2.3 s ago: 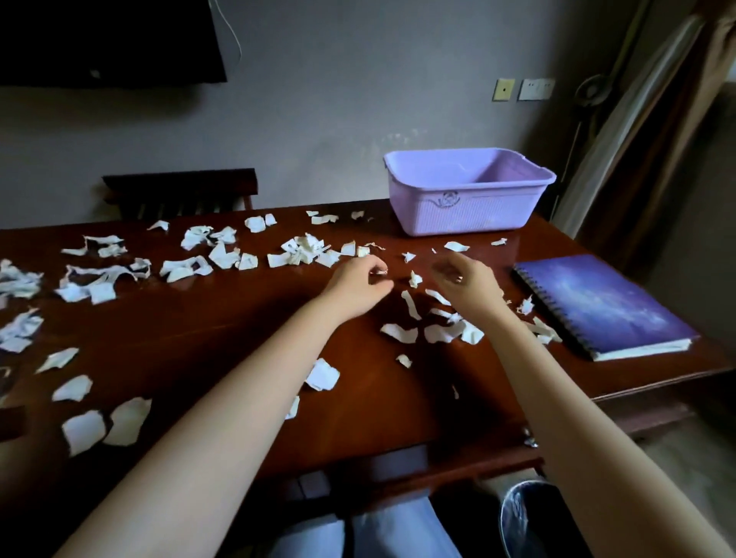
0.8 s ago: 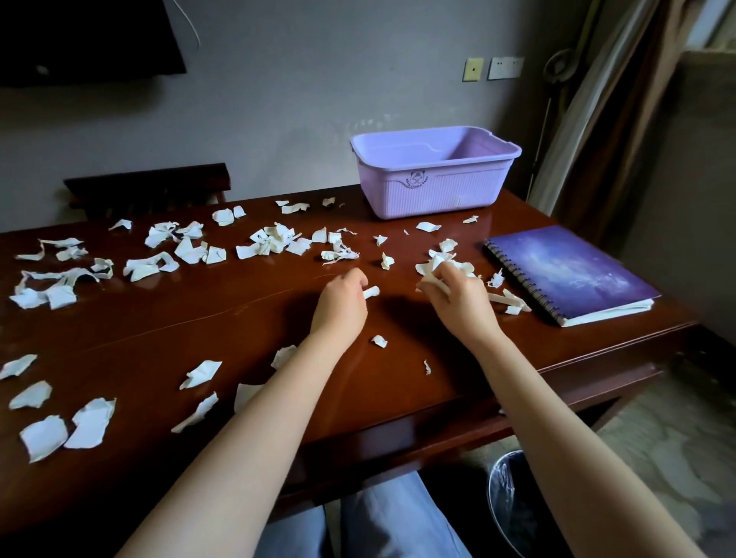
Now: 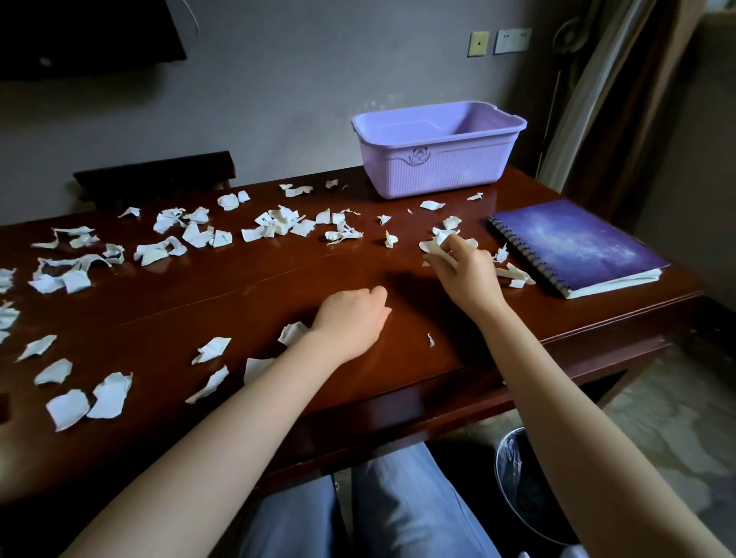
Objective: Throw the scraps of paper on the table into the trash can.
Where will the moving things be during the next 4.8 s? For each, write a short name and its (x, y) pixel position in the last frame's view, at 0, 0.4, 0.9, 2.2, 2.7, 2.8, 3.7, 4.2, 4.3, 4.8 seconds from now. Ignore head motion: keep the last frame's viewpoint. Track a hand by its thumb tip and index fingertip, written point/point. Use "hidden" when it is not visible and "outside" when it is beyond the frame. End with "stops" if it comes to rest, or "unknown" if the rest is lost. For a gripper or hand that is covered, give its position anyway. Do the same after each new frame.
small bunch of white paper scraps: (399, 300) (415, 319) (424, 323) (575, 409) (558, 429) (556, 432) hidden hidden hidden hidden
small bunch of white paper scraps: (438, 252) (473, 252) (473, 256) (625, 426) (558, 476) (563, 474) hidden hidden hidden hidden
left hand: (393, 298)/(379, 297) (433, 331)/(428, 321) (442, 328)/(437, 333) (591, 414)/(594, 422) (566, 437)/(570, 439) (566, 440)/(569, 442) (570, 443)/(578, 448) (596, 423)/(603, 423) (606, 411)/(611, 414) (507, 274)/(511, 282)
right hand: (429, 253)/(443, 257) (460, 246)/(472, 263) (455, 248)/(470, 263) (621, 415)/(621, 431) (560, 477)/(553, 477) (564, 472)/(560, 473) (566, 466)/(561, 462) (611, 422)/(612, 418) (621, 405)/(620, 401) (565, 266)/(558, 254)

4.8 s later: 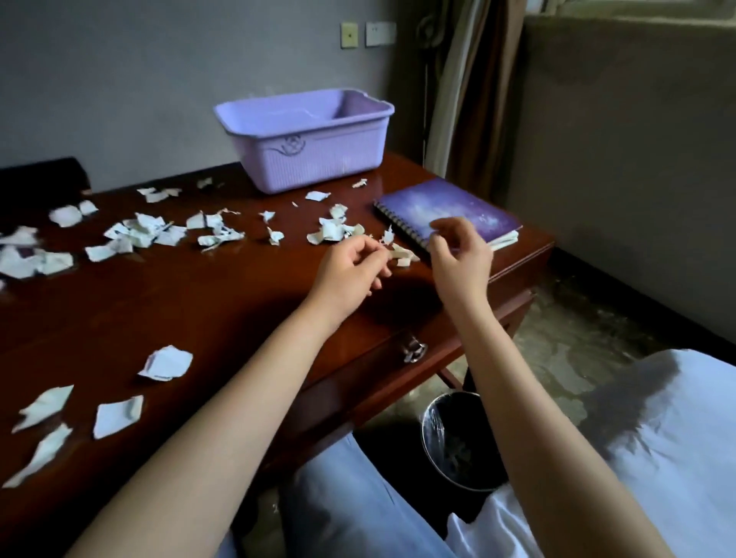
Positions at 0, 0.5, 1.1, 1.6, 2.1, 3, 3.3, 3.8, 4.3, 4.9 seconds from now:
bunch of white paper scraps with a long strip: (335, 228) (332, 223) (337, 228) (301, 228) (324, 241) (370, 223) (446, 302) (451, 385) (440, 399) (462, 431)
bunch of crumpled white paper scraps: (399, 251) (399, 251) (362, 235) (351, 227) (363, 219) (453, 211) (509, 298) (498, 399) (471, 420) hidden
left hand: (385, 253)/(389, 259) (337, 221)/(324, 198) (341, 219)/(329, 227) (311, 209)/(303, 229) (334, 229)/(317, 243) (397, 214)/(381, 230) (481, 304)/(465, 324) (474, 389)/(463, 391) (453, 394)/(449, 397) (476, 405)/(475, 414)
right hand: (436, 237)/(429, 226) (354, 247)/(373, 225) (359, 249)/(370, 234) (341, 242)/(349, 225) (370, 225)/(367, 216) (454, 202)/(446, 217) (511, 289)/(503, 300) (497, 394)/(495, 402) (476, 417)/(472, 412) (481, 411)/(468, 419)

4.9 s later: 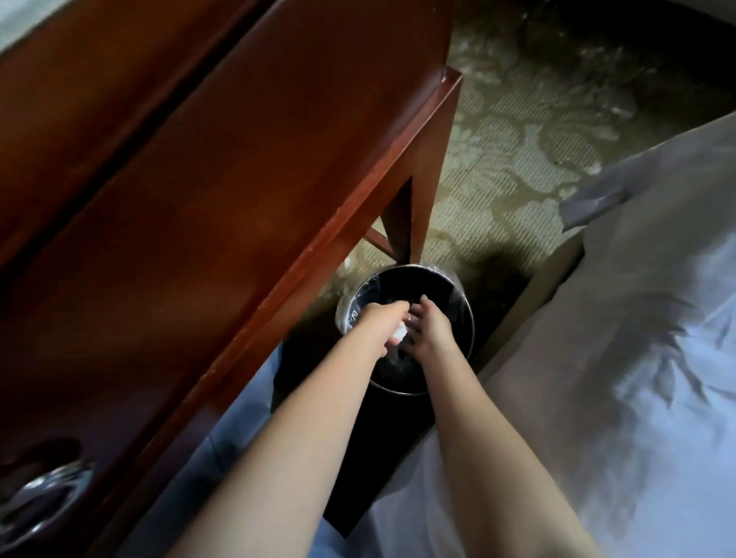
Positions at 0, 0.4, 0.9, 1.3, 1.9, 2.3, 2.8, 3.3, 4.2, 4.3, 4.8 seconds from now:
left hand: (406, 304)/(406, 318) (393, 277)/(380, 295) (380, 302)/(385, 307) (369, 323)/(376, 338) unknown
right hand: (419, 298)/(406, 307) (422, 301)/(408, 307) (418, 299)/(406, 302) (418, 277)/(410, 278) unknown

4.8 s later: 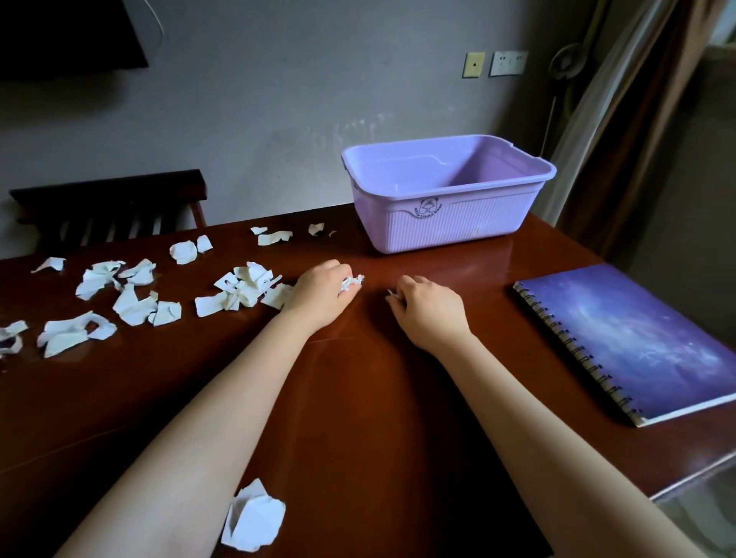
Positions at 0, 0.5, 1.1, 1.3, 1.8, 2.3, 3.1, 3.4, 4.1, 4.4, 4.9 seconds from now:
bunch of ragged white paper shreds: (350, 283) (325, 260) (291, 267) (328, 282) (569, 419) (645, 553) outside outside hidden hidden hidden
small bunch of white paper bits: (392, 293) (397, 294) (401, 292) (437, 285) (665, 423) (688, 554) outside hidden hidden hidden hidden
left hand: (356, 277)/(344, 280) (330, 253)/(314, 278) (300, 260)/(294, 291) (344, 277)/(335, 311) (608, 423)/(608, 486) outside (589, 540)/outside (590, 535)/(604, 551) (594, 546)/(589, 553) (599, 555)/outside outside
right hand: (389, 289)/(404, 293) (394, 287)/(410, 294) (399, 287)/(423, 310) (433, 280)/(456, 316) (650, 410)/(671, 471) (677, 543)/outside outside outside outside outside outside

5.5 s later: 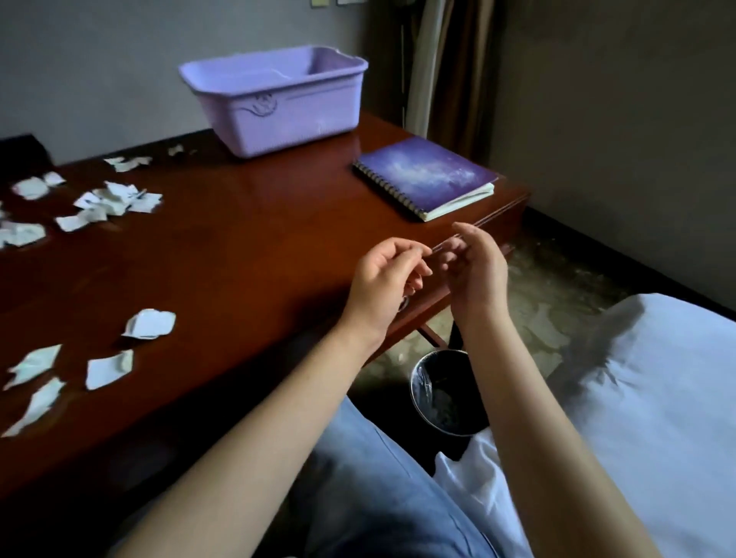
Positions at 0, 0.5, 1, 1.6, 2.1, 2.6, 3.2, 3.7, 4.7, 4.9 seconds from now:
bunch of flat white paper pieces: hidden outside outside outside outside outside outside outside (19, 354) (30, 330)
bunch of large white paper pieces: (94, 362) (94, 362) (94, 362) (110, 348) (114, 346) (55, 349) (87, 358) (64, 387) (193, 301) (216, 279)
left hand: (417, 250)/(431, 256) (136, 277)/(155, 276) outside outside outside outside outside outside (1, 349)/outside (33, 302)/(36, 338)
right hand: (455, 230)/(451, 228) (220, 254)/(210, 255) outside/(13, 315) (6, 387)/(7, 358) outside/(34, 358) outside outside outside (79, 258)/(124, 297) (108, 235)/(148, 276)

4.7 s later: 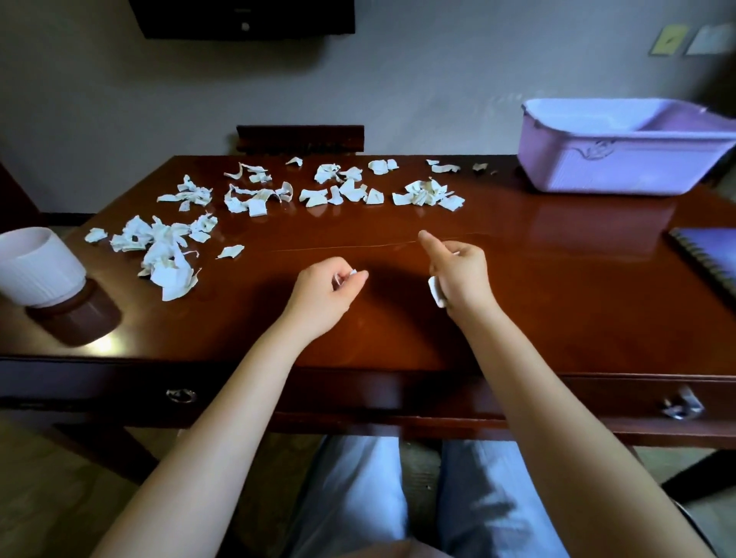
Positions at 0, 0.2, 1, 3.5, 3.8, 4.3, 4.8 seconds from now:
bunch of flat white paper pieces: (346, 276) (370, 265) outside hidden hidden hidden hidden
bunch of large white paper pieces: (437, 290) (468, 281) outside hidden hidden hidden hidden
left hand: (361, 271)/(350, 292) (398, 251)/(393, 275) outside/(730, 445) outside outside (509, 211)/(524, 213) (368, 191)/(370, 187)
right hand: (422, 230)/(440, 270) (451, 222)/(469, 263) outside outside outside (570, 227)/(568, 224) (435, 190)/(433, 186)

